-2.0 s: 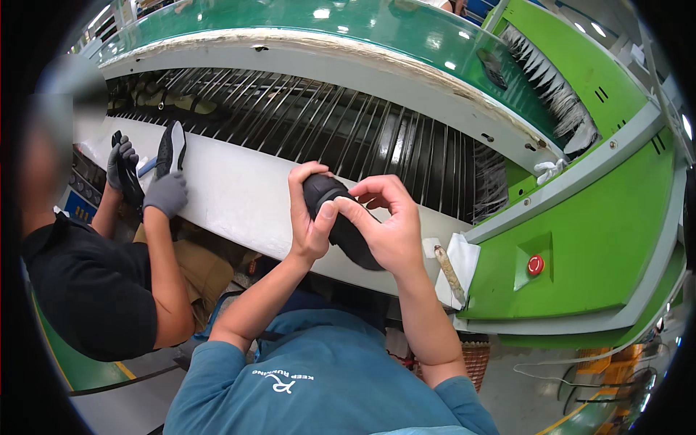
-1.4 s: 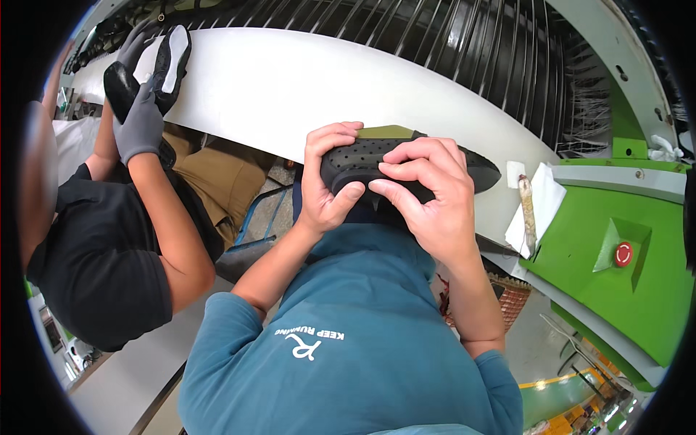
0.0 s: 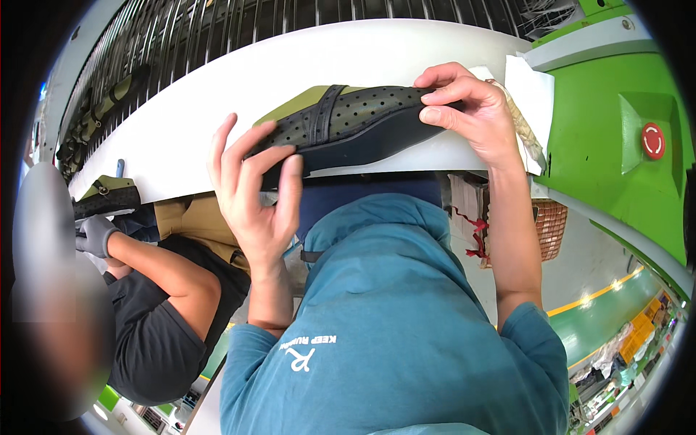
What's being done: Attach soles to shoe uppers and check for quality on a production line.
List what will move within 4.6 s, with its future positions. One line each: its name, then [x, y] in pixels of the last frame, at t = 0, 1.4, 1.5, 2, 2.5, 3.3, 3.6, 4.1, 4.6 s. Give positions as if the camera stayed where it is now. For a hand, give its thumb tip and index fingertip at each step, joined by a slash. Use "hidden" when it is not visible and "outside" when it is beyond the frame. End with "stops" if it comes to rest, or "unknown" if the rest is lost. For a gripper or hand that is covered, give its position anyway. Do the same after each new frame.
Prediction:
black and olive perforated shoe: [350, 126] [325, 136] [327, 134] [330, 131] [325, 108] [344, 102] [345, 101] [350, 95] [347, 85]
left hand: [296, 158]/[288, 151] [298, 159]/[293, 145] [301, 155]/[295, 144] [312, 153]/[291, 160] [320, 123]/[236, 90] [350, 134]/[320, 91] [345, 129]/[318, 91] [339, 123]/[322, 85] [320, 117]/[304, 99]
right hand: [423, 118]/[427, 103] [379, 133]/[373, 116] [375, 136]/[370, 121] [368, 137]/[373, 118] [355, 100]/[367, 62] [369, 98]/[358, 62] [368, 91]/[361, 65] [382, 80]/[365, 61] [382, 59]/[370, 28]

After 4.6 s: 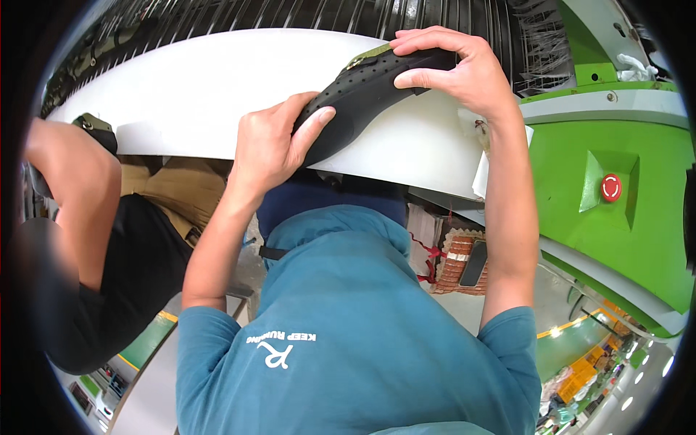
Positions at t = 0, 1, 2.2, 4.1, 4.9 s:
left hand: [332, 113]/[321, 93] [247, 113]/[297, 106] [309, 101]/[302, 87] [298, 98]/[295, 93] [299, 102]/[294, 100]
right hand: [401, 80]/[401, 51] [447, 53]/[451, 42] unknown

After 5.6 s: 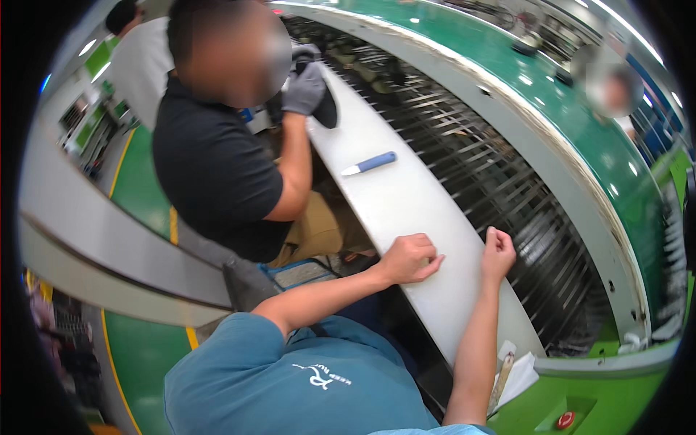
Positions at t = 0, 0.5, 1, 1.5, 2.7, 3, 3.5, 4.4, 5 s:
left hand: [440, 257]/[428, 260] [442, 260]/[433, 261] [354, 331]/[360, 314] [351, 324]/[361, 316] [342, 312]/[358, 306] stops
right hand: [490, 227]/[489, 231] [499, 222]/[501, 221] [501, 228]/[505, 229] [494, 232]/[499, 228] [477, 234]/[475, 229] [454, 230]/[455, 232] [468, 222]/[466, 219] [469, 224]/[468, 221] [476, 224]/[479, 217]

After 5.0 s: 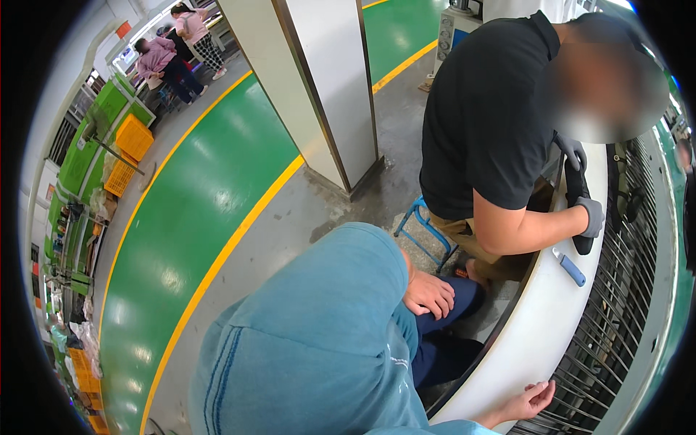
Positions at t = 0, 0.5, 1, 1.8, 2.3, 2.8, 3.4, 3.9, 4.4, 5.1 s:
left hand: [424, 311]/[435, 318] [426, 311]/[438, 319] [425, 284]/[440, 294] [425, 282]/[441, 293] [424, 287]/[437, 297] [524, 393]/[559, 388] [520, 404]/[543, 399] [520, 401]/[539, 397] stops
right hand: [544, 382]/[549, 380] [550, 397]/[557, 388] [560, 417]/[568, 393] [560, 415]/[569, 389] [557, 403]/[563, 383] [557, 374]/[559, 356] [556, 365]/[555, 357] [554, 358]/[554, 352] stops

